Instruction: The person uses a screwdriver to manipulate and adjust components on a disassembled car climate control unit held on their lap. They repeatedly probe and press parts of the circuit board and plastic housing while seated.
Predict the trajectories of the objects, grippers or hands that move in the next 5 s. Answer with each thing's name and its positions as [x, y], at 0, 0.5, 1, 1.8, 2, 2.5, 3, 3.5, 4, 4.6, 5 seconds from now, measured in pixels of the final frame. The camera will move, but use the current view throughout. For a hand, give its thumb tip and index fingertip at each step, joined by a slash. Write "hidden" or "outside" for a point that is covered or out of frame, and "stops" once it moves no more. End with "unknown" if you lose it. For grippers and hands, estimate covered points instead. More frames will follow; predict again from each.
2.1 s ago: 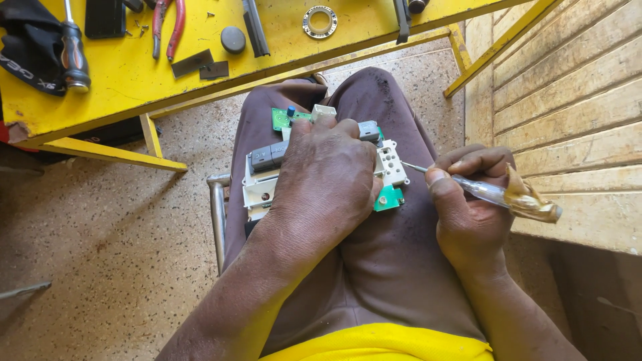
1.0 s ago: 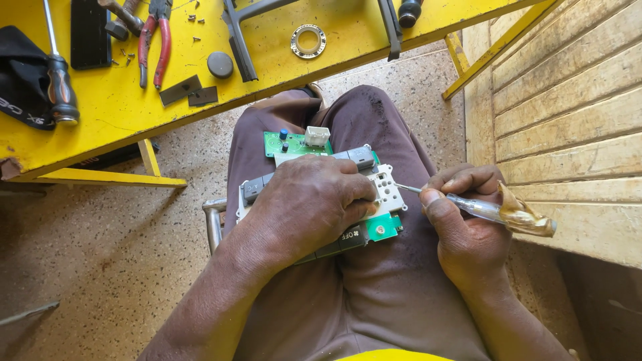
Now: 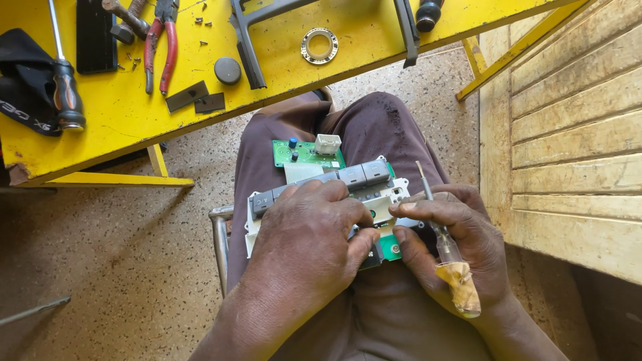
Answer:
clear screwdriver with taped handle: [447, 247] [444, 241] [418, 235] [424, 227] [421, 226] [414, 222] [416, 224] [413, 224] [436, 235] [479, 245] [475, 256]
car climate control unit: [329, 219] [330, 214] [327, 217] [327, 217] [326, 220] [323, 222] [323, 221] [320, 221] [326, 224] [341, 225] [335, 232]
left hand: [377, 234]/[360, 228] [382, 227]/[364, 224] [378, 224]/[360, 225] [368, 221]/[361, 223] [365, 223]/[363, 224] [359, 227]/[362, 229] [367, 228]/[358, 227] [364, 223]/[356, 224] [366, 229]/[360, 226] [384, 227]/[390, 222] [379, 223]/[394, 215]
right hand: [398, 227]/[406, 210] [395, 225]/[403, 208] [386, 223]/[381, 200] [392, 222]/[389, 203] [385, 235]/[386, 206] [379, 229]/[383, 208] [377, 227]/[386, 217] [375, 224]/[386, 212] [399, 229]/[390, 220] [445, 229]/[444, 205] [436, 250]/[436, 218]

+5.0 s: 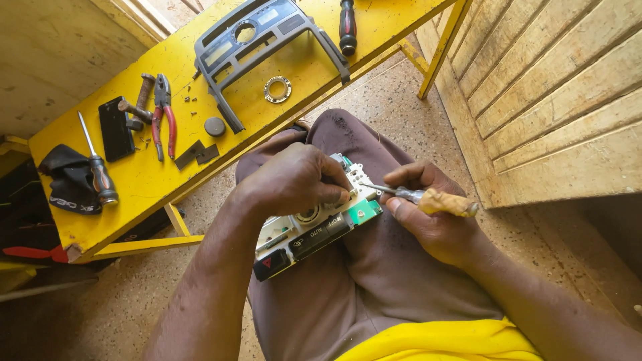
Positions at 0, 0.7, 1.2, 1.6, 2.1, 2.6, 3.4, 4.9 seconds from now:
clear screwdriver with taped handle: [419, 198] [392, 170] [361, 174] [360, 167] [366, 172] [342, 182] [344, 169] [370, 144]
left hand: [344, 197]/[356, 189] [348, 195]/[356, 185] [348, 195]/[354, 185] [346, 195]/[354, 186] [347, 194]/[358, 186] [344, 199]/[353, 190] [338, 204]/[344, 195] [338, 205]/[341, 193]
right hand: [390, 202]/[383, 180] [376, 190]/[370, 182] [350, 191]/[351, 184] [347, 196]/[347, 188] [346, 198]/[349, 183] [337, 200]/[353, 179] [329, 202]/[340, 191] [343, 173]/[354, 168]

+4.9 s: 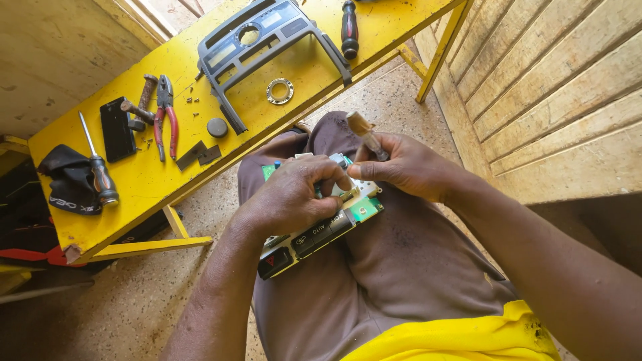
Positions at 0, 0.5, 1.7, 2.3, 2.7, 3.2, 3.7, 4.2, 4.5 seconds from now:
clear screwdriver with taped handle: [373, 143] [393, 131] [398, 129] [416, 146] [417, 167] [388, 194] [380, 192] stops
left hand: [341, 204]/[344, 192] [342, 204]/[355, 203] [348, 193]/[352, 188] [347, 195]/[353, 193] [341, 195]/[352, 190] [244, 172]/[250, 156] [245, 190]/[252, 176] [244, 194]/[254, 184] [246, 193]/[255, 184]
right hand: [346, 172]/[356, 167] [368, 150]/[372, 148] [381, 138]/[389, 152] [386, 149]/[382, 157] [374, 176]/[381, 164] [353, 198]/[346, 175] [350, 199]/[340, 187] [346, 203]/[350, 190] [347, 203]/[351, 191]

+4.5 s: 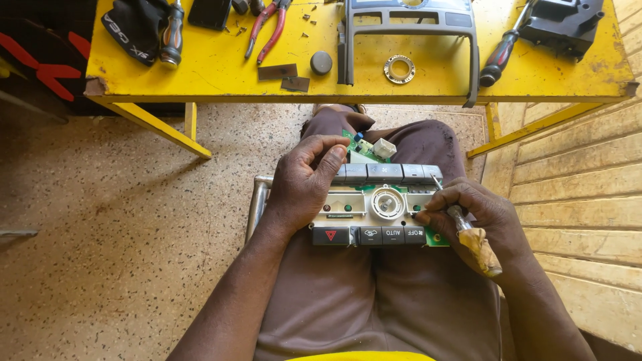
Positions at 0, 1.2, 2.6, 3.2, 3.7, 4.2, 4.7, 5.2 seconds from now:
clear screwdriver with taped handle: [462, 225] [501, 231] [498, 223] [496, 221] [496, 220] [495, 223] [502, 224] [494, 216]
left hand: [341, 149]/[349, 144] [317, 200]/[326, 173] [335, 211]/[334, 173] [345, 208]/[333, 173] [345, 208]/[332, 171] [331, 182]/[330, 179] [354, 129]/[356, 134] [285, 101]/[284, 95]
right hand: [419, 217]/[433, 209] [465, 200]/[470, 195] [465, 193]/[468, 191] [461, 193]/[466, 190] [462, 193]/[465, 190] [462, 196]/[464, 192] [481, 189]/[473, 184] [467, 188]/[466, 183]

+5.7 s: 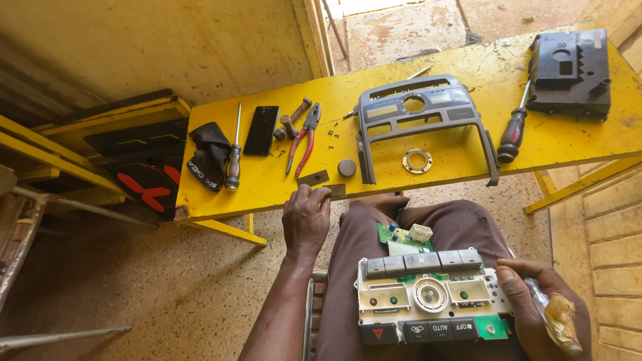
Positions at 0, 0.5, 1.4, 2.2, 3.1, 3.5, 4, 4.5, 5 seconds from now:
clear screwdriver with taped handle: [542, 303] [559, 330] outside outside outside outside stops
small dark rectangular plate: [334, 191] [380, 242] [491, 337] [490, 339] outside [508, 355] [489, 342] [489, 334] [496, 350]
left hand: [328, 202]/[328, 191] [367, 243]/[372, 232] [468, 329]/[473, 313] [483, 339]/[484, 336] outside outside [468, 342]/[476, 319] [471, 340]/[475, 310] [464, 347]/[476, 327]
right hand: [504, 274]/[501, 268] [521, 286]/[523, 274] [529, 338]/[504, 309] [507, 327]/[495, 325] [542, 352]/[525, 341] [528, 344]/[527, 335] [518, 347]/[508, 340] [521, 337]/[509, 337] [525, 340]/[513, 342]

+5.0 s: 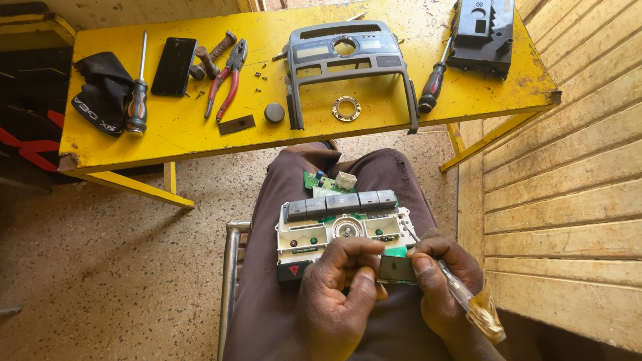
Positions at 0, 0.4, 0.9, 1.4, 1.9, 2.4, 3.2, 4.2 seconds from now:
clear screwdriver with taped handle: [458, 290] [462, 284] [448, 279] [447, 291] [446, 291] [440, 291] [435, 236] [439, 237]
small dark rectangular plate: [397, 268] [406, 277] [390, 253] [386, 262] [383, 256] [383, 253] [386, 225] [382, 226]
left hand: [371, 268]/[382, 249] [390, 287]/[411, 263] [375, 272]/[386, 243] [388, 273]/[398, 246] [386, 268]/[394, 241] [382, 266]/[372, 219] [335, 237]/[339, 210] [360, 239]/[366, 222]
right hand: [422, 258]/[413, 263] [425, 250]/[418, 256] [413, 253]/[407, 233] [408, 262]/[409, 244] [403, 264]/[405, 238] [394, 269]/[403, 236] [399, 236]/[399, 213] [403, 228]/[396, 217]

